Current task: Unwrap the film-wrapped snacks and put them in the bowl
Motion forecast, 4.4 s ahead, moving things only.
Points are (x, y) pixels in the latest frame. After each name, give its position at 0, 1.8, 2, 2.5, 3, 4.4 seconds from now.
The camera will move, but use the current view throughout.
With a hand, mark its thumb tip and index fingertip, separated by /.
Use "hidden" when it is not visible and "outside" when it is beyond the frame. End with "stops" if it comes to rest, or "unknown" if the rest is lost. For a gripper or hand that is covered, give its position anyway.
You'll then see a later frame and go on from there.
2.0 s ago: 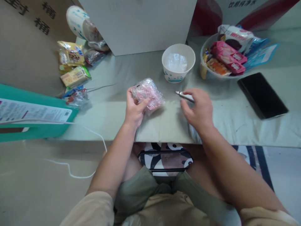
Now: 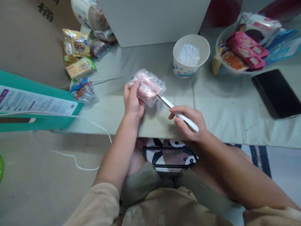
pink snack packet: (147, 87) (166, 98) (168, 98) (165, 99) (165, 99) (170, 102)
clear plastic film: (147, 87) (166, 98) (166, 98) (159, 99) (157, 103) (166, 111)
white utility knife: (179, 114) (204, 87) (209, 92) stops
right hand: (174, 118)/(169, 114) (207, 96)/(200, 95) (190, 103)/(184, 88) (190, 106)/(185, 107) (182, 105)/(176, 103) (173, 107)/(171, 94)

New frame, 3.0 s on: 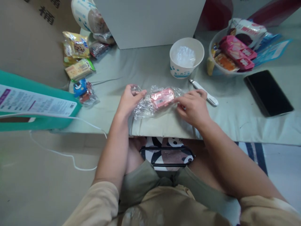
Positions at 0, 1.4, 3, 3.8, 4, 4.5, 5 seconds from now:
pink snack packet: (162, 98) (166, 101) (228, 51) stops
clear plastic film: (154, 102) (161, 110) (167, 106) (155, 110) (151, 110) (158, 108) (158, 101)
left hand: (146, 88)/(137, 87) (150, 95)/(155, 94) (153, 91)/(149, 92) (135, 88)/(133, 91) (125, 83)/(121, 83) (139, 89)/(134, 87) (165, 138)/(165, 124)
right hand: (178, 104)/(173, 102) (169, 106)/(167, 94) (218, 52)/(215, 48) (163, 127)/(160, 117) (165, 126)/(163, 116) (180, 109)/(185, 85) (175, 125)/(175, 106)

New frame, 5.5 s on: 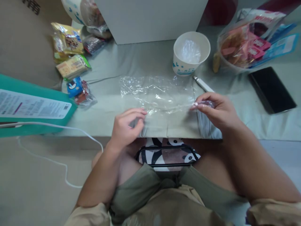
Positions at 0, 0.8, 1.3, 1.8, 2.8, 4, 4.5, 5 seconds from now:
clear plastic film: (158, 97) (161, 98) (155, 103) (156, 113) (165, 98) (169, 107) (171, 102) (173, 101)
left hand: (141, 119)/(146, 121) (128, 95)/(128, 101) (125, 92)/(124, 96) (132, 99)/(128, 89) (163, 99)/(161, 99) (161, 103)/(152, 88) (163, 101)/(164, 96) (157, 98)/(154, 90)
right hand: (195, 105)/(195, 104) (199, 91)/(197, 93) (185, 112)/(187, 93) (181, 124)/(180, 113) (168, 109)/(167, 104) (189, 91)/(191, 78) (177, 102)/(179, 97) (180, 101)/(183, 94)

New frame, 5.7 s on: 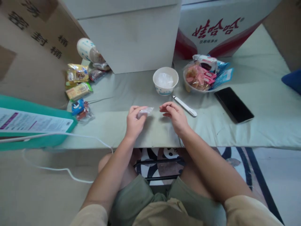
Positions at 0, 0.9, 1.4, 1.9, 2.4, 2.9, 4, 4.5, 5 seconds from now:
pink snack packet: (194, 75) (194, 75) (233, 70) (278, 65) (263, 34) hidden hidden hidden hidden
clear plastic film: (146, 112) (168, 74) (223, 38) (300, 37) (300, 37) hidden hidden hidden hidden
white paper cup with blue print: (165, 81) (167, 75) (219, 44) (288, 42) (288, 42) hidden hidden hidden hidden
clear bowl of snacks: (201, 75) (201, 76) (241, 73) (286, 68) (268, 40) hidden hidden hidden hidden
pink ribbed plastic bowl: hidden (78, 51) (78, 51) (78, 51) (78, 51) (78, 51) (64, 56) (80, 56) (36, 29)
film-wrapped pale green snack: hidden (86, 43) (86, 43) (86, 43) (86, 43) (86, 43) hidden (90, 45) (44, 6)
film-wrapped dark brown cookie packet: hidden (71, 43) (71, 43) (71, 43) (71, 43) (71, 43) (64, 50) (74, 47) (28, 11)
left hand: (150, 112)/(148, 109) (165, 87)/(166, 89) (207, 61)/(208, 65) (243, 59)/(257, 55) (212, 74)/(216, 75) (186, 89)/(187, 88) (104, 105)/(104, 105) (98, 106)/(97, 106) (92, 106)/(93, 106)
right hand: (164, 107)/(162, 107) (208, 88)/(208, 87) unknown

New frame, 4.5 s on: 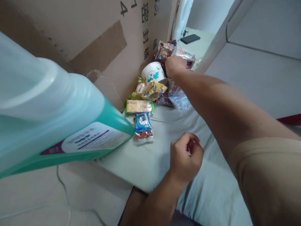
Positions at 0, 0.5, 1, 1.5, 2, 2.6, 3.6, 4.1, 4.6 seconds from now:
pink ribbed plastic bowl: (172, 64) (178, 29) (173, 81) (187, 89) (238, 115) (299, 146) outside stops
white paper cup with blue print: hidden (179, 67) (179, 67) (179, 67) (179, 67) (179, 67) (176, 61) (212, 98) (264, 150)
small brown and white snack packet: hidden hidden hidden hidden (212, 137) (231, 137) (217, 150) (226, 153) (239, 172)
clear plastic film: hidden hidden hidden hidden (212, 137) (231, 137) (217, 150) (226, 153) (239, 172)
film-wrapped pale green snack: (185, 58) (200, 10) (211, 62) (193, 95) (181, 115) stops
film-wrapped dark brown cookie packet: (166, 51) (170, 6) (173, 57) hidden hidden (201, 86) stops
left hand: (197, 146)/(199, 146) (197, 146)/(198, 147) (171, 139)/(169, 138) (181, 138)/(179, 137) (194, 134)/(188, 132) (230, 154)/(227, 133) (210, 136)/(209, 145) (216, 136)/(219, 145) (241, 153)/(242, 162)
right hand: (164, 68)/(167, 63) (174, 40)/(176, 38) (198, 107)/(194, 107) (230, 60)/(234, 82) unknown

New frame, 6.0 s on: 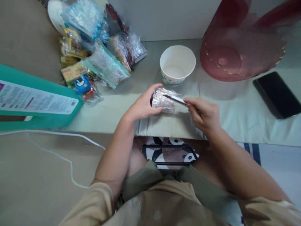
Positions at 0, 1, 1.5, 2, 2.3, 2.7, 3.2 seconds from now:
white utility knife: (176, 99) (218, 96) stops
small brown and white snack packet: (164, 100) (165, 99) (166, 103) (179, 102) (179, 101) (178, 105) (169, 105)
clear plastic film: (164, 100) (162, 96) (160, 100) (176, 101) (172, 100) (168, 104) (162, 99)
left hand: (164, 111)/(164, 86) (154, 85)/(150, 90) (145, 87)/(143, 88) (146, 91)/(144, 81) (159, 99)/(157, 97) (158, 105)/(151, 113) (146, 95)/(148, 97)
right hand: (188, 105)/(181, 102) (188, 105)/(183, 95) (185, 103)/(176, 104) (215, 95)/(209, 90) (188, 108)/(186, 110) (174, 127)/(171, 128) (189, 113)/(190, 112)

